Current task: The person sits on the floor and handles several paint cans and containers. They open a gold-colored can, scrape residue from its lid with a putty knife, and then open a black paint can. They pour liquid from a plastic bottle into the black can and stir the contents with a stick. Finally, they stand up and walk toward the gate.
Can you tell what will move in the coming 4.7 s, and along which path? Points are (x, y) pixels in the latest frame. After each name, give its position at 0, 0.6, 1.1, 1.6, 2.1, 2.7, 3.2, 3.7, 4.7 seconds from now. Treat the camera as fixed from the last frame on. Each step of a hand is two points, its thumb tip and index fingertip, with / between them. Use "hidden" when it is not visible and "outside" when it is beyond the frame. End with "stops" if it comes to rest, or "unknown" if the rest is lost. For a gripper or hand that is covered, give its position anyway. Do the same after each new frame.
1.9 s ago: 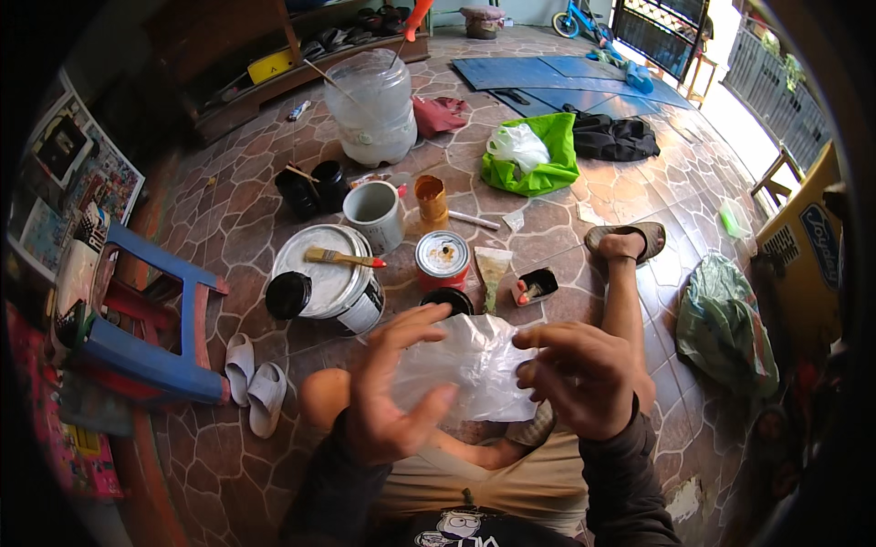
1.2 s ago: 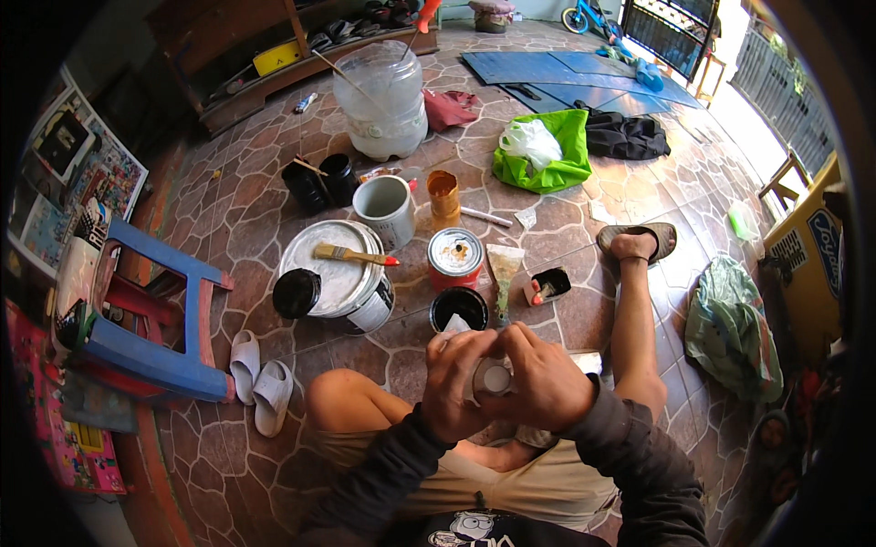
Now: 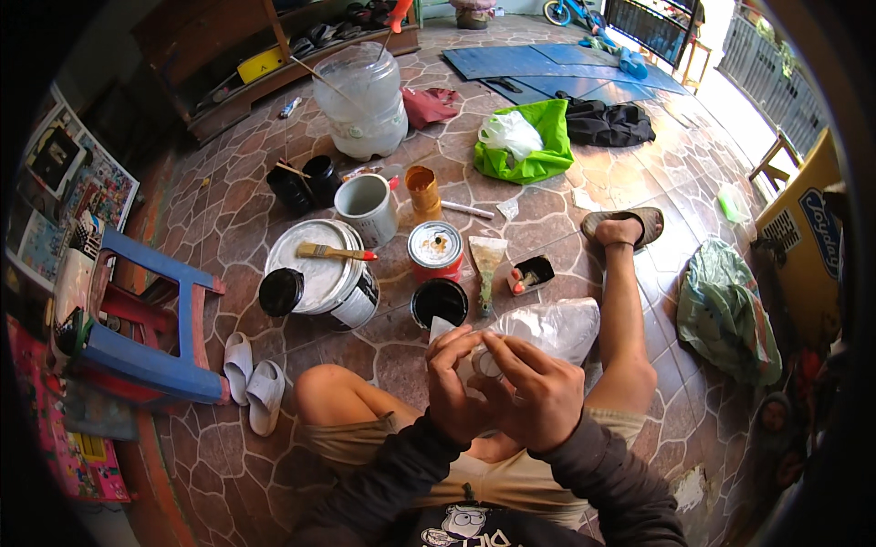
clear plastic bottle with plastic bag wrap: (495, 350) (497, 353) (478, 343) (459, 322) (133, 412) (157, 431) (158, 435) (158, 435) hidden
left hand: (506, 371)/(467, 342) (501, 359)/(489, 323) (486, 359)/(467, 323) (443, 364)/(415, 359) (114, 431)/(116, 439) (145, 443)/(136, 446) (316, 469)/(294, 458) (398, 461)/(388, 446) (381, 416)/(381, 405)
right hand: (479, 389)/(488, 347) (514, 322)/(510, 322) (517, 438)/(501, 421) (655, 316)/(653, 299) (566, 334)/(565, 318) (509, 299)/(518, 268) (604, 295)/(616, 268) (469, 34)/(466, 4) (532, 178)/(531, 170)

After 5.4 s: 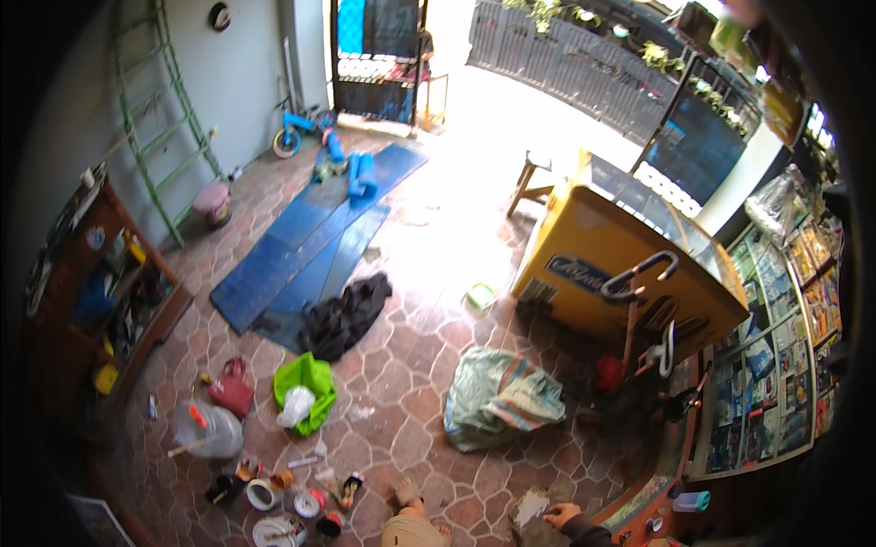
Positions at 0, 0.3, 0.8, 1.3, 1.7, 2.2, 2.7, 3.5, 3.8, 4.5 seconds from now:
left hand: outside (333, 454)/(328, 460) (428, 149)/(424, 144) (472, 45)/(485, 57) (488, 49)/(495, 56) (506, 61)/(509, 64) (534, 81)/(536, 85) (585, 110)/(585, 113) (591, 123)/(590, 126) (649, 157)/(648, 160)
right hand: (542, 515)/(547, 511) (544, 401)/(548, 401) (487, 211)/(488, 222) (494, 57)/(489, 68) (524, 54)/(509, 53) (509, 56)/(509, 59) (551, 85)/(549, 87) (590, 125)/(584, 124) (612, 140)/(609, 141) (636, 171)/(633, 170)

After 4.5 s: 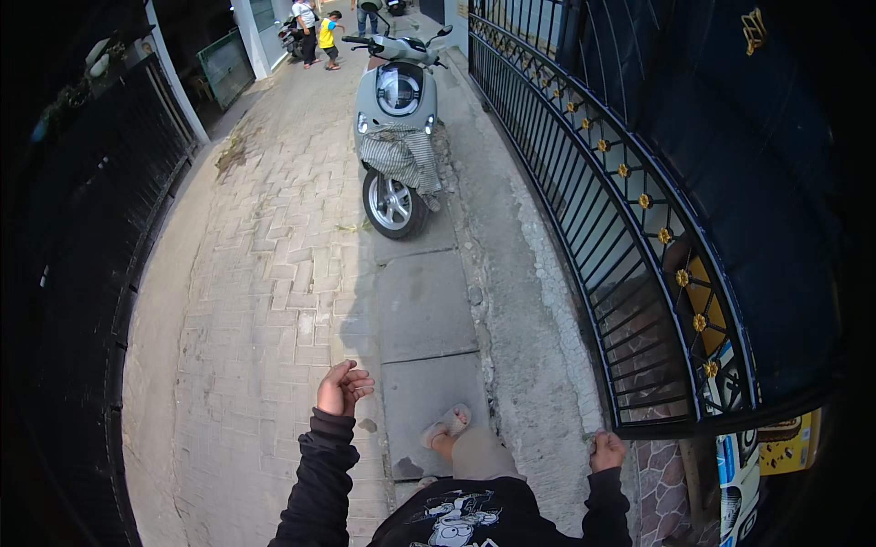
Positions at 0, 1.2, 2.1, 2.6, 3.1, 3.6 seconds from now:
striped cloth rag: (402, 157) (402, 157) (443, 166) (417, 164) (495, 151) (474, 263)
left hand: (343, 366)/(354, 366) (355, 143)/(350, 140) (431, 130)/(423, 128) (426, 109)/(417, 113) (479, 131)/(475, 126) (469, 263)/(481, 258)
right hand: (599, 427)/(594, 438) (475, 323)/(467, 332) (378, 462)/(373, 464) (346, 489)/(342, 488) (371, 355)/(366, 361) (448, 288)/(452, 298)

